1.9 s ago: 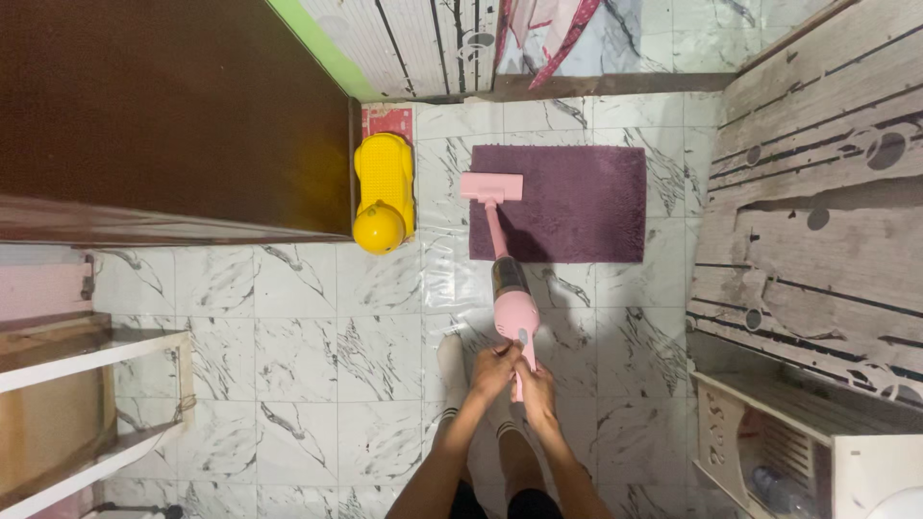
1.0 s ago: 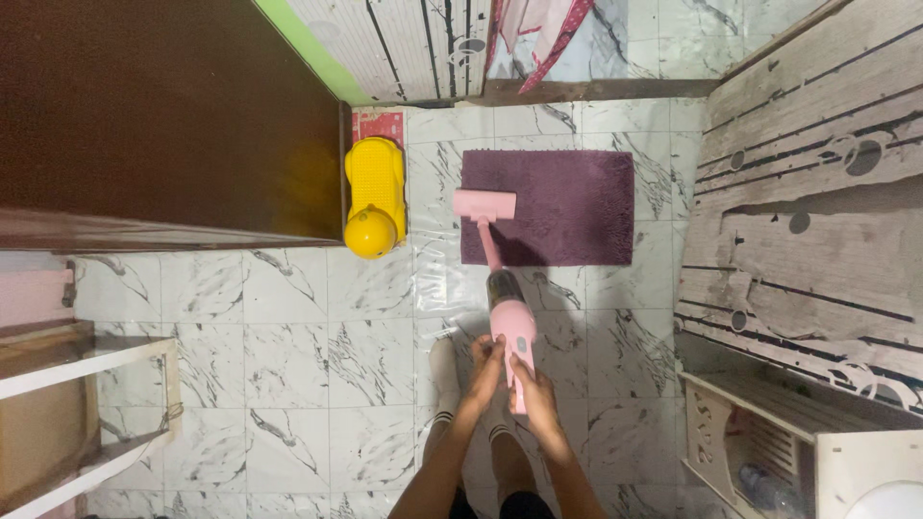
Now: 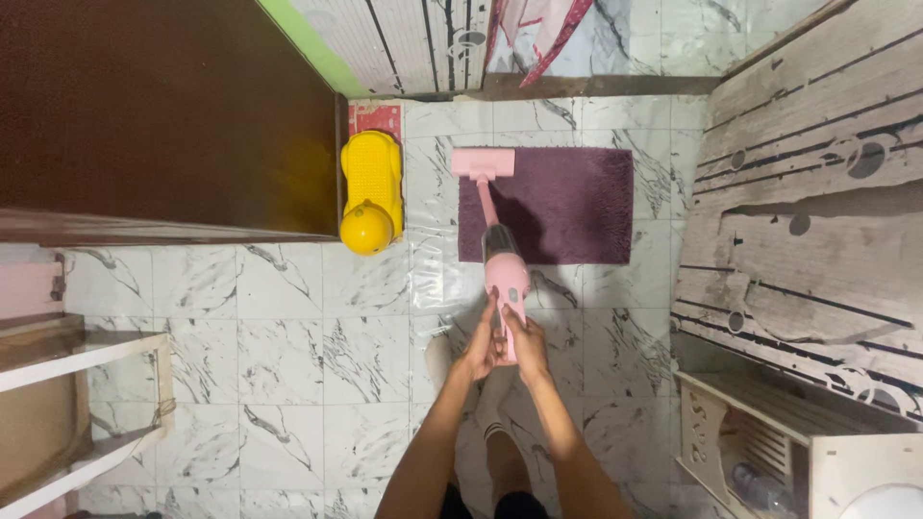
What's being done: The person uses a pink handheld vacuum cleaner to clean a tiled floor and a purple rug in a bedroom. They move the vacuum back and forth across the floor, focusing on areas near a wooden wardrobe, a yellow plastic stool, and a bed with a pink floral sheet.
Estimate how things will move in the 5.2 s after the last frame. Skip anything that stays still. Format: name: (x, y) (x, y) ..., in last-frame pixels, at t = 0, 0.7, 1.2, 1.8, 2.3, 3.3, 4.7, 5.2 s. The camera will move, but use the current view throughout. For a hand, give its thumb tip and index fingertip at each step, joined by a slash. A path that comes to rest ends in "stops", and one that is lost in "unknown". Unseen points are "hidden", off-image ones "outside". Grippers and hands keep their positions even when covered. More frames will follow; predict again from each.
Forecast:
pink handheld vacuum cleaner: (502, 249) (510, 310) (504, 218) (504, 265) (512, 312) (518, 215) (528, 352) (533, 252)
left hand: (491, 295)/(498, 299) (492, 371)/(512, 366) (490, 271)/(513, 280) (485, 317)/(500, 317) (497, 371)/(513, 375) (513, 265)/(515, 265) (529, 413)/(532, 397) (533, 312)/(527, 300)
right hand: (509, 309)/(503, 315) (521, 385)/(513, 395) (515, 277)/(508, 287) (514, 322)/(506, 330) (521, 376)/(513, 384) (530, 276)/(519, 283) (543, 421)/(534, 422) (549, 320)/(535, 325)

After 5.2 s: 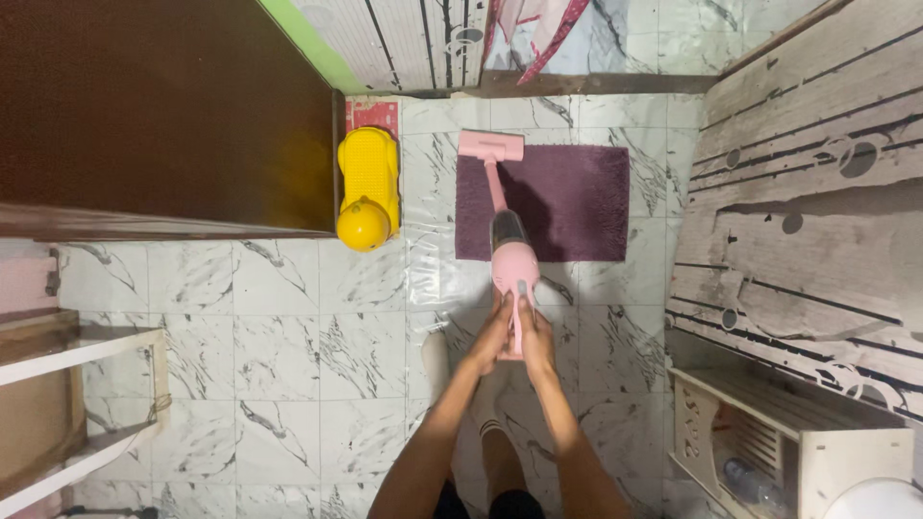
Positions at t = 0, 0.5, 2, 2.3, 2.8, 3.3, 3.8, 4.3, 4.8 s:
pink handheld vacuum cleaner: (509, 238) (509, 273) (519, 239) (520, 304) (515, 378) (530, 309) (525, 268) (537, 364) (555, 247)
left hand: (509, 295)/(504, 286) (517, 322)/(494, 315) (535, 256)/(504, 243) (534, 329)/(505, 309) (528, 405)/(510, 378) (544, 344)/(514, 316) (540, 285)/(512, 266) (547, 392)/(521, 368) (573, 277)/(542, 250)
right hand: (525, 304)/(514, 310) (511, 362)/(536, 327) (536, 313)/(549, 286) (534, 389)/(548, 362) (527, 471)/(540, 438) (544, 412)/(558, 374) (542, 342)/(556, 318) (555, 446)/(563, 420) (561, 356)/(587, 319)

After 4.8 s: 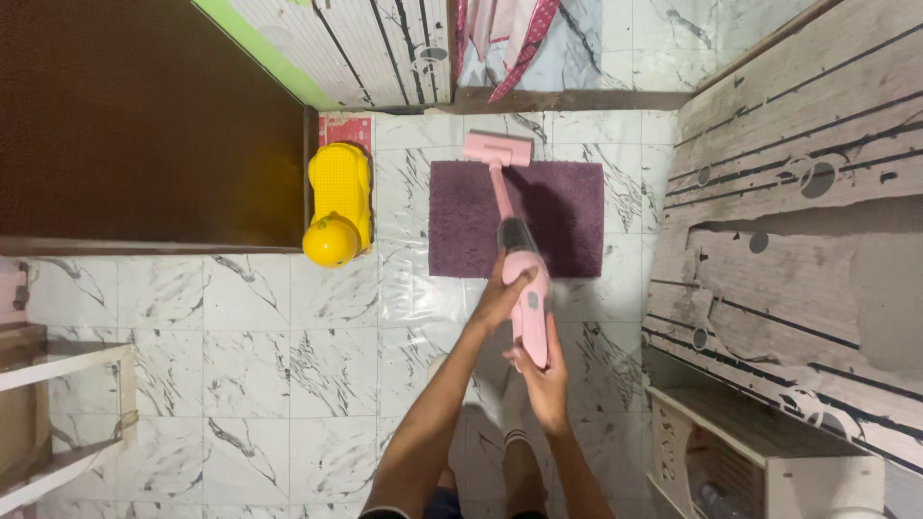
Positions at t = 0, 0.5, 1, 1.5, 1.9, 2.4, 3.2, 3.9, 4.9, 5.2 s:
pink handheld vacuum cleaner: (518, 245) (526, 265) (532, 360) (523, 298) (509, 283) (528, 366) (535, 283) (518, 322) (497, 322) (507, 341)
left hand: (533, 274)/(508, 249) (542, 284)/(514, 264) (549, 389)/(519, 364) (539, 330)/(513, 303) (524, 296)/(496, 283) (544, 392)/(517, 372) (543, 353)/(536, 354) (517, 399)/(519, 387) (493, 363)/(493, 349) (498, 376)/(497, 362)
right hand: (521, 350)/(547, 315) (538, 350)/(544, 325) (550, 443)/(563, 412) (530, 407)/(547, 372) (523, 353)/(532, 334) (554, 445)/(557, 430) (553, 345)/(558, 323) (522, 379)/(513, 389) (504, 378)/(505, 420) (513, 401)/(526, 426)

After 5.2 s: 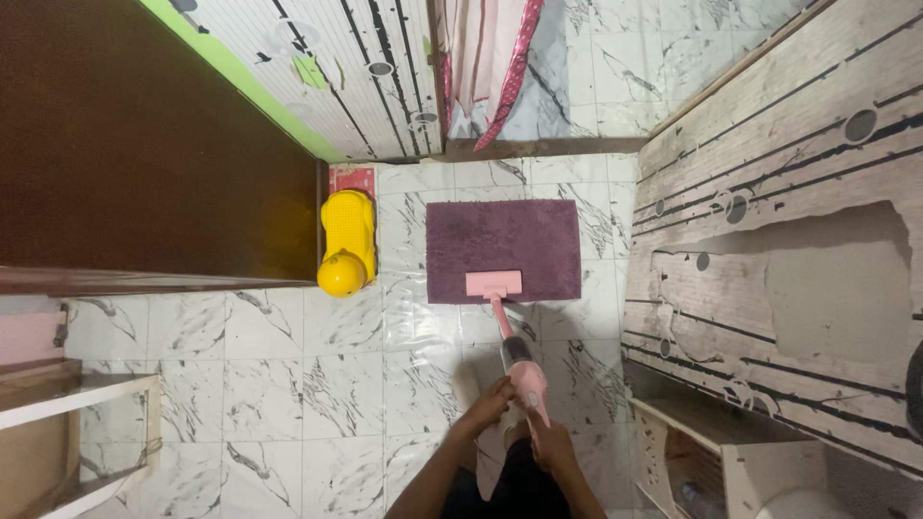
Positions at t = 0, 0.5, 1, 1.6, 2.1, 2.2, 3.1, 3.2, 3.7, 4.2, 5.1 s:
pink handheld vacuum cleaner: (518, 356) (531, 294) (536, 338) (556, 317) (558, 317) (556, 342) (579, 272) (582, 273) (573, 367) (596, 285) (591, 361)
left hand: (512, 384)/(509, 374) (548, 348)/(536, 331) (552, 392)/(541, 371) (567, 385)/(558, 358) (566, 369)/(558, 360) (565, 389)/(559, 386) (584, 327)/(572, 323) (586, 324)/(574, 322) (575, 386)/(571, 383) (601, 347)/(590, 341) (587, 380)/(584, 378)
right hand: (524, 404)/(535, 426) (542, 342)/(539, 364) (547, 391)/(545, 389) (558, 391)/(558, 382) (565, 373)/(564, 355) (562, 400)/(566, 390) (586, 321)/(581, 337) (593, 310)/(588, 334) (590, 444)/(576, 404) (603, 341)/(602, 346) (608, 408)/(606, 434)

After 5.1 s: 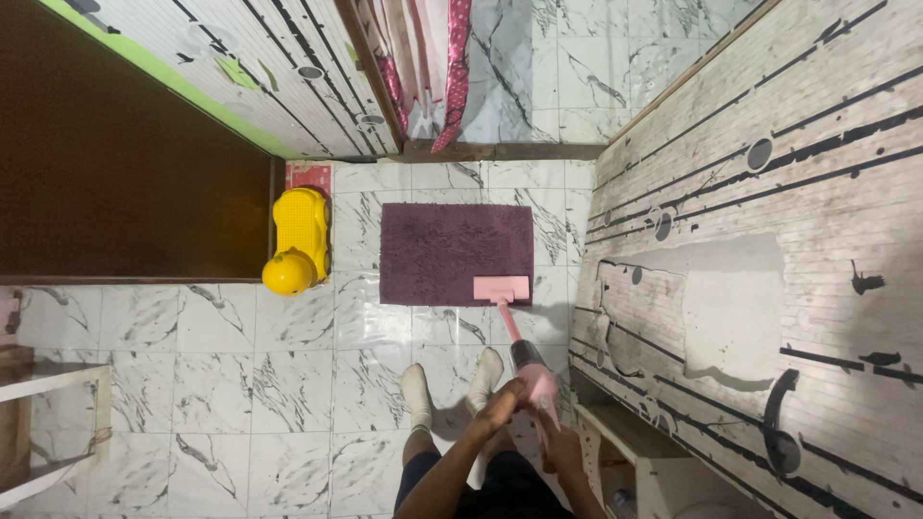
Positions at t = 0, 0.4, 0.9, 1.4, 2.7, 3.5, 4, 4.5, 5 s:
pink handheld vacuum cleaner: (528, 360) (531, 286) (518, 331) (509, 340) (483, 326) (486, 348) (518, 335) (541, 272) (550, 353)
left hand: (522, 381)/(524, 377) (526, 348)/(525, 335) (509, 377)/(516, 376) (489, 379)/(497, 377) (423, 374)/(438, 377) (451, 378)/(461, 380) (510, 372)/(518, 363) (544, 317)/(548, 318) (564, 406)/(569, 409)
right hand: (541, 409)/(539, 434) (541, 341)/(535, 365) (530, 368)/(522, 392) (524, 388)/(528, 404) (486, 385)/(494, 402) (491, 388)/(493, 421) (534, 380)/(532, 411) (552, 312)/(545, 337) (563, 391)/(543, 407)

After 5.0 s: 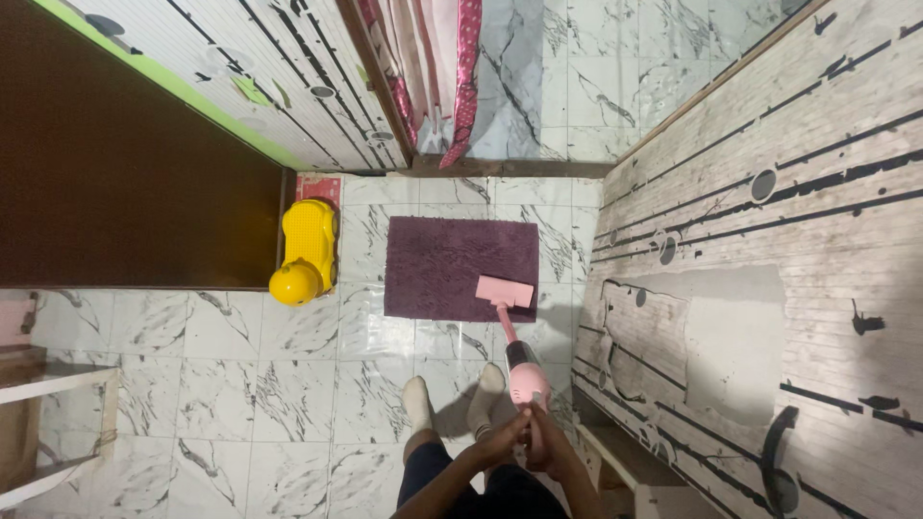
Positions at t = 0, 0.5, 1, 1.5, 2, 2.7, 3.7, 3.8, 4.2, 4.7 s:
pink handheld vacuum cleaner: (522, 360) (531, 306) (537, 331) (537, 377) (542, 297) (521, 350) (512, 301) (507, 318) (515, 365) (489, 281)
left hand: (533, 413)/(542, 417) (526, 375)/(524, 365) (517, 372)/(514, 367) (480, 358)/(469, 351) (451, 361)/(448, 358) (469, 360)/(464, 356) (468, 369)/(472, 369) (467, 370)/(472, 371) (460, 370)/(469, 370) (465, 370)/(479, 373)
right hand: (534, 399)/(516, 415) (539, 353)/(530, 369) (541, 378)/(547, 373) (552, 446)/(550, 407) (560, 339)/(558, 368) (530, 393)/(538, 397) (520, 331)/(522, 365) (518, 351)/(521, 389) (529, 418)/(524, 394) (485, 328)/(488, 338)

